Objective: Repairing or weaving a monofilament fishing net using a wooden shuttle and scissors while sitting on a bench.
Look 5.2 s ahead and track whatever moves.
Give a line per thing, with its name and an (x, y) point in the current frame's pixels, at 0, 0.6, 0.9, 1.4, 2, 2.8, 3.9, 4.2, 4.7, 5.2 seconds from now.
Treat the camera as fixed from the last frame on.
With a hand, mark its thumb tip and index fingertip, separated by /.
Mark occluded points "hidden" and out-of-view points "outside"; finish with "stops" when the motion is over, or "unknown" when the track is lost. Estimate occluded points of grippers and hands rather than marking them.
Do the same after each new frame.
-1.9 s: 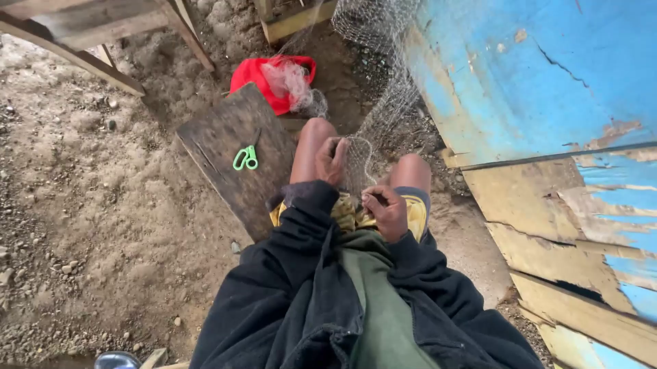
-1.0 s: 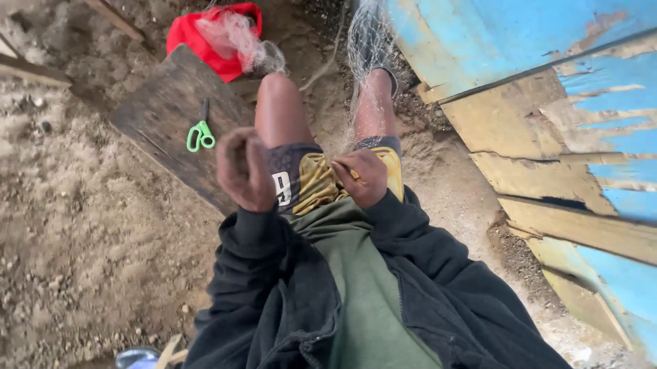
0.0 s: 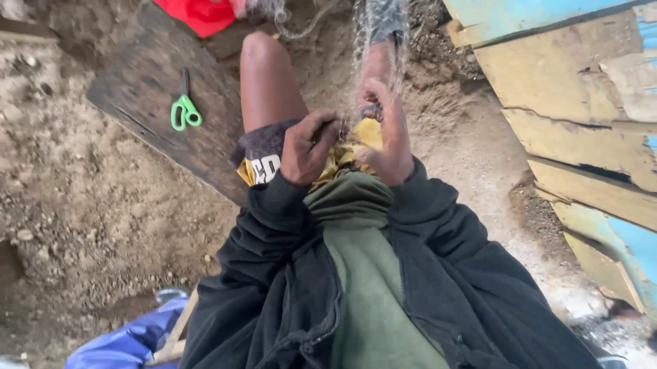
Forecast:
monofilament fishing net: (372, 72) (373, 74) (373, 75) (393, 92) (398, 101) (542, 176) (439, 115) (412, 108) (393, 99) (386, 103)
left hand: (338, 125)/(342, 118) (339, 112)/(346, 110) (338, 113)/(343, 108) (336, 115)/(343, 109) (369, 149)/(363, 111) (289, 108)/(291, 114) (316, 137)/(316, 113) (360, 133)/(353, 107) (339, 122)/(340, 122) (334, 122)/(339, 125)
right hand: (359, 159)/(377, 82) (410, 94)/(395, 100) (400, 88)/(376, 95) (372, 113)/(366, 119) (375, 113)/(362, 119) outside/(634, 131) (418, 123)/(408, 116) (379, 126)/(372, 121) (358, 136)/(357, 102) (352, 109)/(351, 109)

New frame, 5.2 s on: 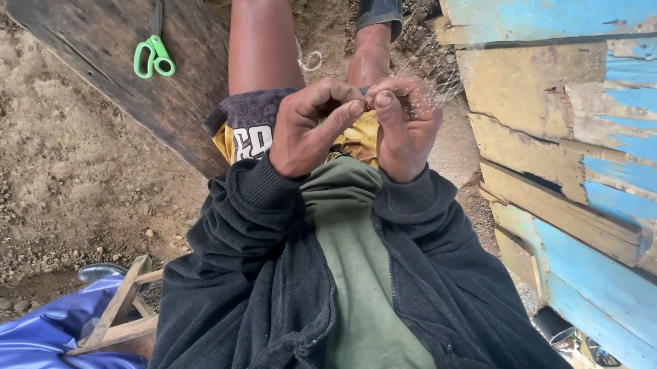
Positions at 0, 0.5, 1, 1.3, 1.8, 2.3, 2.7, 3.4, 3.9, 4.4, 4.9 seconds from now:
green-handled scissors: (155, 45) (155, 45) (155, 45) (166, 48) (165, 44) (248, 136) (250, 138) (322, 122) (322, 201) (322, 173) (307, 156)
monofilament fishing net: (421, 90) (423, 89) (399, 94) (403, 98) (410, 109) (405, 117) (418, 131) (497, 142) (466, 201) (412, 139) (382, 100)
left hand: (361, 102)/(364, 106) (357, 104)/(356, 94) (245, 60)/(252, 49) (170, 68)/(157, 47) (169, 60)/(158, 41) (248, 150)/(240, 122) (249, 151)/(237, 126) (323, 152)/(331, 113) (329, 222)/(346, 183) (325, 189)/(330, 161) (311, 169)/(304, 141)
right hand: (383, 91)/(375, 90) (377, 91)/(371, 92) (365, 89)/(363, 89) (359, 104)/(362, 101) (345, 128)/(346, 124) (349, 148)/(351, 146) (361, 146)/(369, 144) (461, 155)/(450, 142) (399, 196)/(409, 199) (343, 173)/(345, 168) (321, 140)/(319, 132)

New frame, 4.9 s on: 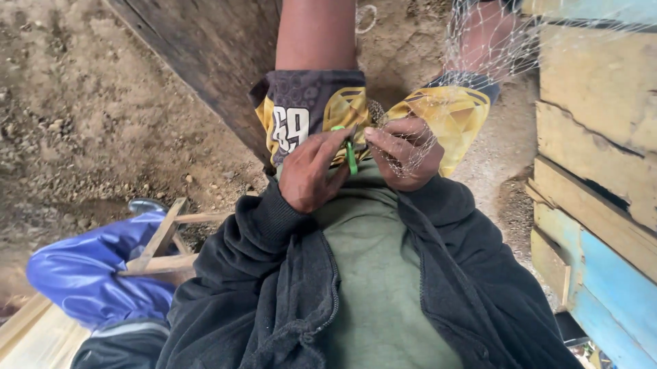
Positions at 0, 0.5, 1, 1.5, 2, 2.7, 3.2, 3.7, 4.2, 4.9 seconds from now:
green-handled scissors: (350, 150) (346, 150) (338, 145) (337, 149) (330, 152) (330, 155) (331, 156) (333, 157) (323, 148) (321, 157)
monofilament fishing net: (447, 103) (438, 105) (436, 109) (433, 113) (429, 112) (427, 113) (428, 114) (427, 117) stops
left hand: (351, 159)/(349, 131) (349, 162)/(345, 131) (348, 155)/(339, 124) (347, 151)/(343, 125) (342, 151)/(339, 127) (344, 152)/(342, 128) (347, 155)/(343, 129) (347, 160)/(341, 130) (332, 153)/(333, 131) (338, 159)/(331, 129)
right hand: (368, 136)/(367, 128) (358, 131)/(358, 124) (347, 129)/(352, 118) (348, 131)/(353, 121) (344, 129)/(350, 123) (343, 131)/(350, 124) (344, 133)/(348, 125) (343, 134)/(347, 125) (347, 130)/(345, 130) (350, 132)/(351, 122)

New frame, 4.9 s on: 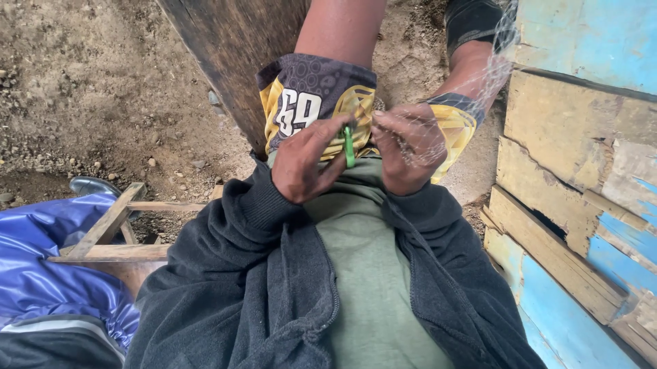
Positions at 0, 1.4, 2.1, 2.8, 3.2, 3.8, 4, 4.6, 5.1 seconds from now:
green-handled scissors: (348, 138) (364, 141) (361, 145) (363, 165) (363, 172) (361, 168) (360, 168) (354, 140) (349, 131)
monofilament fishing net: (457, 118) (466, 130) (462, 130) (461, 143) (461, 146) (457, 147) (451, 143) (446, 136) (440, 132)
left hand: (350, 149)/(353, 116) (355, 150)/(367, 121) (352, 152)/(366, 125) (359, 186)/(370, 148) (362, 199)/(373, 162) (359, 188)/(370, 147) (356, 187)/(367, 146) (341, 153)/(359, 125) (339, 141)/(355, 115)
right hand: (376, 119)/(378, 110) (378, 120)/(389, 116) (377, 128)/(388, 123) (378, 134)/(383, 130) (382, 137)/(386, 133) (378, 134)/(386, 130) (384, 129)/(383, 127) (379, 126)/(379, 125) (389, 131)/(382, 127)

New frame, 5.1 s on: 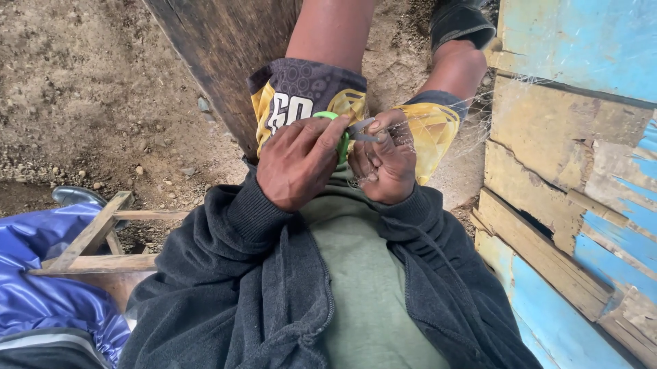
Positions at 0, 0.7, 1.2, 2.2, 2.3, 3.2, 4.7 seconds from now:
green-handled scissors: (343, 133) (348, 137) (348, 136) (344, 153) (343, 150) (341, 135) (338, 149)
monofilament fishing net: (431, 133) (433, 134) (430, 137) (437, 143) (437, 142) (459, 143) (462, 145)
left hand: (333, 143)/(348, 117) (340, 144)/(354, 121) (339, 144)/(354, 122) (336, 166)/(351, 130) (333, 164)/(350, 131) (328, 146)/(346, 130) (321, 151)/(350, 136)
right hand: (382, 133)/(375, 130) (378, 132)/(376, 128) (375, 136)/(373, 133) (357, 135)/(362, 129) (356, 134)/(359, 131) (371, 151)/(374, 143) (373, 155)/(371, 149)

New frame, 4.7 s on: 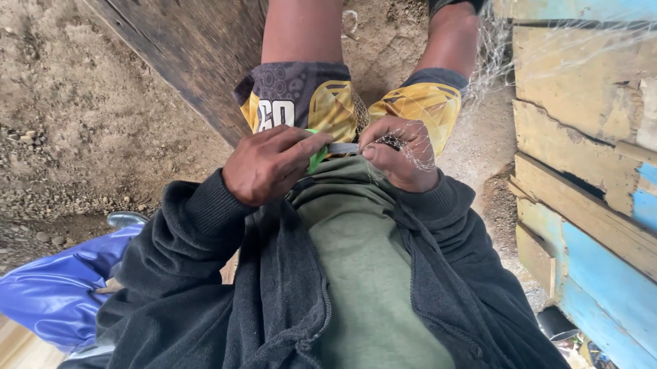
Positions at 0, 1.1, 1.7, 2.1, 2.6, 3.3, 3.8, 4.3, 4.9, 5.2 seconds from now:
green-handled scissors: (322, 149) (329, 143) (365, 142) (363, 143) (324, 137) (360, 144) (211, 38) stops
monofilament fishing net: (452, 123) (453, 122) (475, 140) (474, 146) (467, 125) (468, 111) (462, 109) (450, 112) (430, 126) (425, 124)
left hand: (306, 153)/(331, 134) (315, 152)/(337, 136) (345, 145)/(372, 135) (341, 145)/(370, 135) (317, 149)/(336, 120) (358, 164)/(366, 124) (213, 54)/(207, 33) (290, 84)/(285, 70) (353, 136)/(354, 123) (342, 132)/(346, 129)
right hand: (358, 149)/(357, 143) (364, 162)/(363, 163) (389, 171)/(385, 169) (388, 170)/(386, 168) (394, 142)/(390, 139) (402, 134)/(405, 132) (386, 136)/(392, 134) (364, 124)/(372, 124) (358, 124)/(361, 123) (351, 124)/(355, 121)

